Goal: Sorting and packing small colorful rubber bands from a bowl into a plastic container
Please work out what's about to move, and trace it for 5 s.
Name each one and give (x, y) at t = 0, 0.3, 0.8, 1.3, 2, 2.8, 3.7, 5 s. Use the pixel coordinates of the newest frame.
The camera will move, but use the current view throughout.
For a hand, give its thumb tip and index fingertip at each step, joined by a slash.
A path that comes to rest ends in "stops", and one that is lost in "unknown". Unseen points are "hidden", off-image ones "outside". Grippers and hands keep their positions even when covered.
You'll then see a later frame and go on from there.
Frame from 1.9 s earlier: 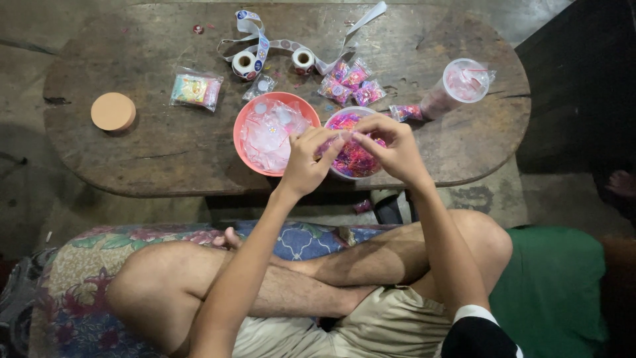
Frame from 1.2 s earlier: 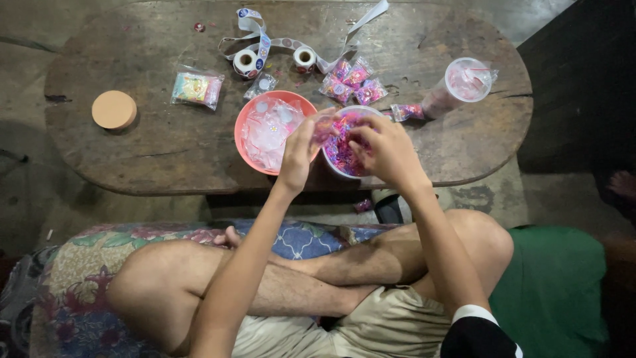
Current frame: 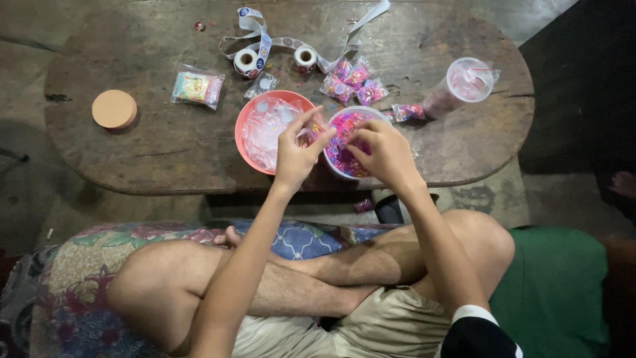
small clear plastic bag of rubber bands: (310, 134) (312, 133) (313, 137) (311, 135) (331, 141) (335, 141) (312, 127) (326, 139)
left hand: (338, 134)/(321, 107) (321, 121)/(318, 102) (304, 114)/(327, 110) (327, 129)/(328, 109) (348, 152)/(342, 118) (351, 152)/(344, 128) (303, 114)/(322, 109) (349, 151)/(339, 120)
right hand: (349, 151)/(352, 143) (339, 154)/(335, 142) (338, 158)/(335, 151) (335, 161)/(336, 145) (357, 130)/(357, 124) (361, 134)/(353, 119) (345, 157)/(342, 154) (353, 137)/(357, 127)

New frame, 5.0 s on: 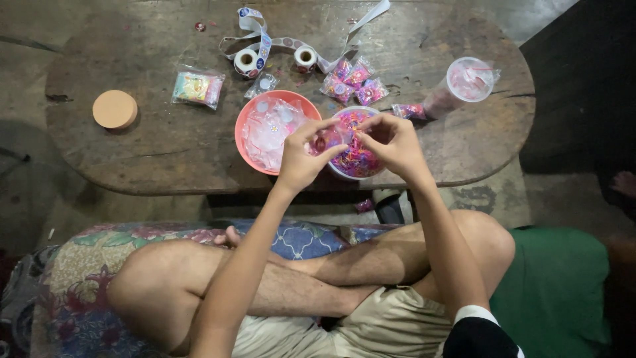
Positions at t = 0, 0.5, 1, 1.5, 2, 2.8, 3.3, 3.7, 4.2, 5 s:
small clear plastic bag of rubber bands: (327, 139) (334, 142) (335, 142) (336, 141) (335, 140) (324, 134) (316, 133) stops
left hand: (350, 150)/(340, 120) (349, 154)/(345, 129) (352, 154)/(347, 128) (351, 155)/(346, 127) (350, 155)/(345, 126) (328, 129)/(340, 120) (325, 120)/(340, 126) (314, 117)/(327, 115) (303, 115)/(327, 107) (324, 125)/(332, 110)
right hand: (354, 137)/(357, 127) (360, 132)/(358, 121) (355, 140)/(353, 127) (364, 134)/(356, 124) (359, 132)/(357, 123) (372, 117)/(356, 123) (344, 152)/(342, 137) (332, 162)/(329, 136) (346, 151)/(346, 138) (366, 131)/(359, 119)

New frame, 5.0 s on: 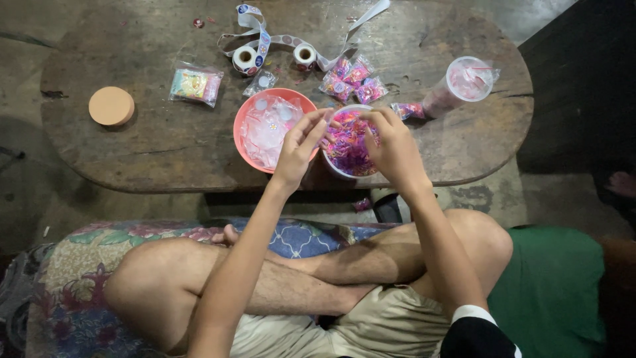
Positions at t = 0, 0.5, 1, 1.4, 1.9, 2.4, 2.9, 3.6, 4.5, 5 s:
small clear plastic bag of rubber bands: (315, 131) (313, 133) (325, 136) (332, 139) (335, 139) (334, 140) (335, 139) (312, 129) (313, 130) (306, 131)
left hand: (323, 123)/(332, 108) (330, 125)/(332, 107) (346, 146)/(336, 117) (346, 148)/(343, 125) (348, 151)/(342, 125) (349, 150)/(343, 123) (350, 149)/(344, 123) (299, 112)/(326, 105) (302, 114)/(328, 107) (286, 110)/(320, 105)
right hand: (365, 130)/(358, 117) (348, 150)/(343, 139) (355, 136)/(351, 128) (356, 130)/(357, 122) (355, 131)/(354, 120) (357, 130)/(356, 116) (357, 129)/(354, 119) (344, 140)/(346, 142) (341, 144)/(343, 128) (346, 141)/(350, 123)

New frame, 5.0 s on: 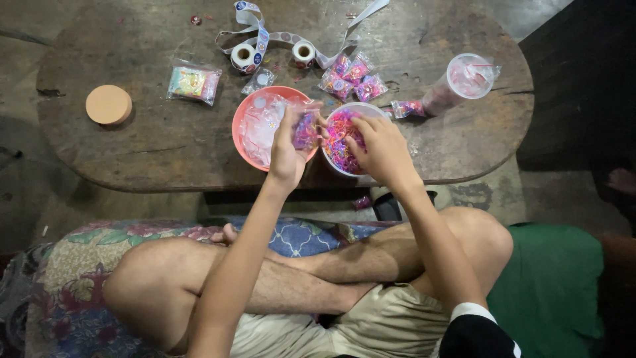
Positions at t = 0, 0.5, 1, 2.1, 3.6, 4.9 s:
small clear plastic bag of rubber bands: (306, 129) (310, 129) (321, 135) (316, 135) (336, 140) (339, 140)
left hand: (286, 108)/(320, 103) (305, 113)/(324, 103) (349, 147)/(338, 118) (337, 130)/(333, 112) (346, 149)/(344, 125) (350, 141)/(354, 133)
right hand: (347, 139)/(350, 121) (358, 128)/(353, 114) (352, 137)/(354, 131) stops

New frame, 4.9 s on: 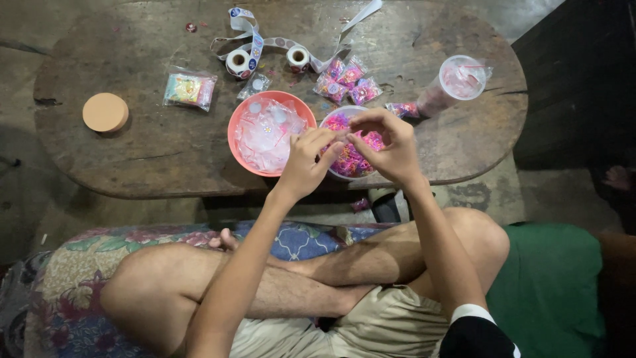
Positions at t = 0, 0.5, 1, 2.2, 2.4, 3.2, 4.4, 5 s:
small clear plastic bag of rubber bands: (333, 144) (333, 143) (336, 145) (303, 135) (305, 135) (310, 136) (331, 144) (334, 144)
left hand: (343, 144)/(347, 137) (342, 139)/(349, 135) (350, 157)/(344, 130) (288, 118)/(315, 108) (290, 117)/(317, 108) (307, 122)/(324, 110) (343, 154)/(340, 128) (347, 153)/(344, 128)
right hand: (347, 137)/(353, 119) (351, 132)/(358, 119) (357, 129)/(358, 120) (341, 155)/(345, 150) (339, 160)/(342, 140) (354, 153)/(343, 133) (349, 141)/(349, 131) (352, 138)/(351, 124)

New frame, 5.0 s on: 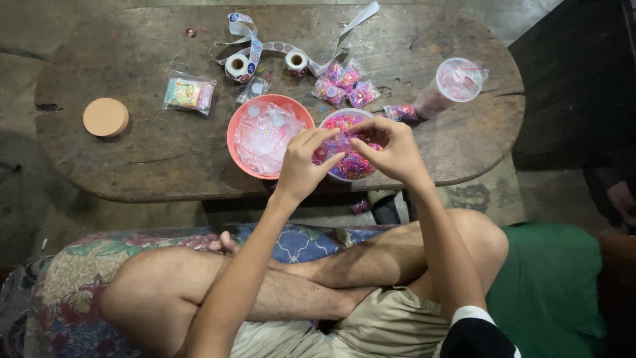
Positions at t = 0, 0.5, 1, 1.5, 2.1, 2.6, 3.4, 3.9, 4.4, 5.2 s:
small clear plastic bag of rubber bands: (333, 146) (330, 146) (328, 147) (324, 146) (335, 131) (338, 130) (328, 155) (326, 162) (311, 145) (315, 140)
left hand: (345, 155)/(342, 131) (348, 154)/(341, 128) (346, 155)/(343, 129) (344, 155)/(338, 124) (335, 142)/(331, 122) (334, 142)/(333, 127) (327, 137)/(345, 135) (335, 144)/(349, 153) (297, 120)/(330, 123) (309, 126)/(330, 115)
right hand: (350, 140)/(349, 127) (359, 132)/(356, 123) (354, 151)/(343, 144) (340, 150)/(339, 144) (345, 140)/(347, 136) (348, 138)/(351, 140) (340, 147)/(334, 144) (341, 152)/(327, 157) (339, 156)/(344, 152) (338, 167)/(342, 161)

